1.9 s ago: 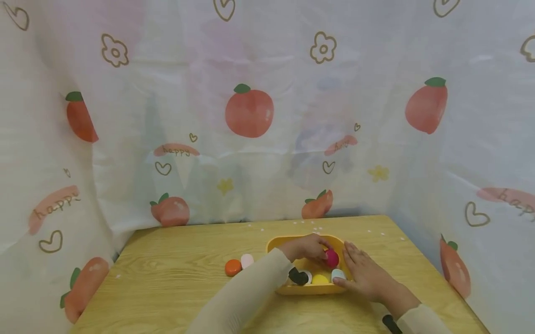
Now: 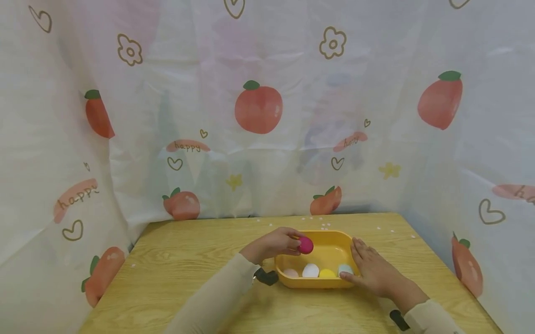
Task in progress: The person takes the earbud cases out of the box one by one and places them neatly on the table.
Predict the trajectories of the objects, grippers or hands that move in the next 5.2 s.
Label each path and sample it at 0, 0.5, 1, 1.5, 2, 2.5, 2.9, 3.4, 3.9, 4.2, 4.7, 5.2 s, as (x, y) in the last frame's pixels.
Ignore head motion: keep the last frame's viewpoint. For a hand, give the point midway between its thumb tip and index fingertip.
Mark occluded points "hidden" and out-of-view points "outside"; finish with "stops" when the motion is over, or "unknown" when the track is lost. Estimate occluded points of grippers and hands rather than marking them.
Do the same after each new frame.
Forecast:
magenta round earbud case: (305, 245) (294, 245) (285, 243) (268, 244) (254, 246) (240, 249) (233, 252) (225, 257) stops
left hand: (314, 241) (302, 241) (293, 241) (276, 241) (263, 243) (249, 246) (241, 249) (233, 253) stops

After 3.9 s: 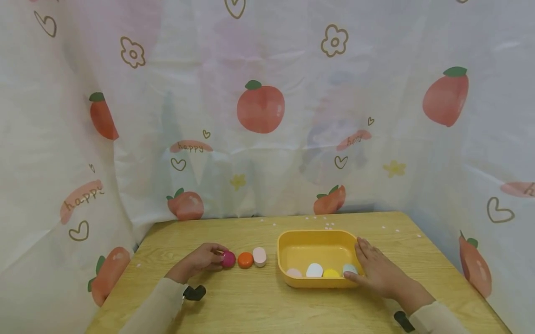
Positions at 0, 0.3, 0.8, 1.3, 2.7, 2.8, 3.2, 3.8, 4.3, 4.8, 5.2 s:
left hand: (236, 254) (236, 255) (236, 256) (235, 257) (247, 240) (249, 239) (257, 233) (268, 229) (282, 229) (294, 234) (303, 237)

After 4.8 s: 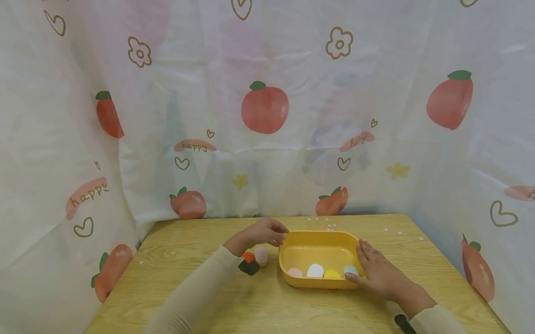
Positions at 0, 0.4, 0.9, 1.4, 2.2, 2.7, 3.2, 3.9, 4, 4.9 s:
pale pink round earbud case: (295, 273) (295, 273) (295, 273) (295, 273) (306, 272) (309, 273) (310, 272) (309, 268) (309, 267) (298, 255)
left hand: (296, 234) (305, 238) (315, 248) (319, 261) (320, 268) (320, 270) (320, 270) (321, 263) (321, 263) (310, 252)

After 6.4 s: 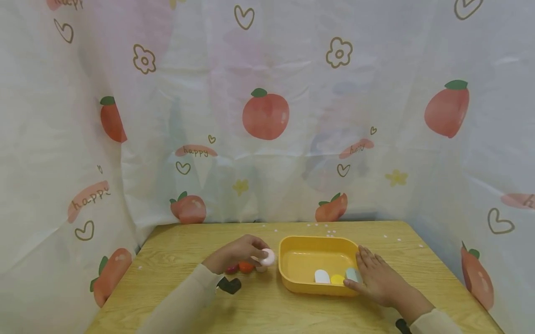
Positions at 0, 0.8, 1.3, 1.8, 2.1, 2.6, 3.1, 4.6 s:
pale pink round earbud case: (267, 257) (252, 256) (238, 256) (229, 256) (224, 256) (217, 258) (213, 263) (214, 266)
left hand: (279, 253) (263, 251) (251, 250) (241, 251) (236, 251) (229, 253) (225, 257) (225, 261)

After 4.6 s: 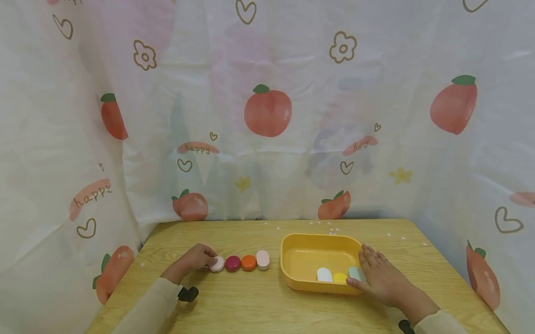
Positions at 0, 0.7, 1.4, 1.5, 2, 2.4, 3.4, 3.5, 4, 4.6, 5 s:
left hand: (227, 259) (229, 248) (258, 236) (263, 237) (286, 238) (299, 243) (322, 256) (323, 256) (327, 262) (333, 272) (335, 275)

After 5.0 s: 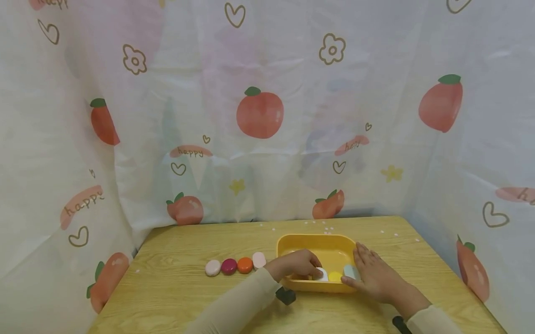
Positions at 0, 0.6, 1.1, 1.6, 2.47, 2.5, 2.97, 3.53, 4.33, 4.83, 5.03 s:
white oval earbud case: (321, 275) (322, 273) (322, 272) (318, 266) (300, 255) (299, 255) (287, 258) (275, 266) (263, 278) (261, 286) (260, 287)
left hand: (330, 273) (332, 274) (333, 268) (328, 260) (310, 251) (309, 251) (297, 254) (285, 260) (273, 271) (272, 278) (272, 280)

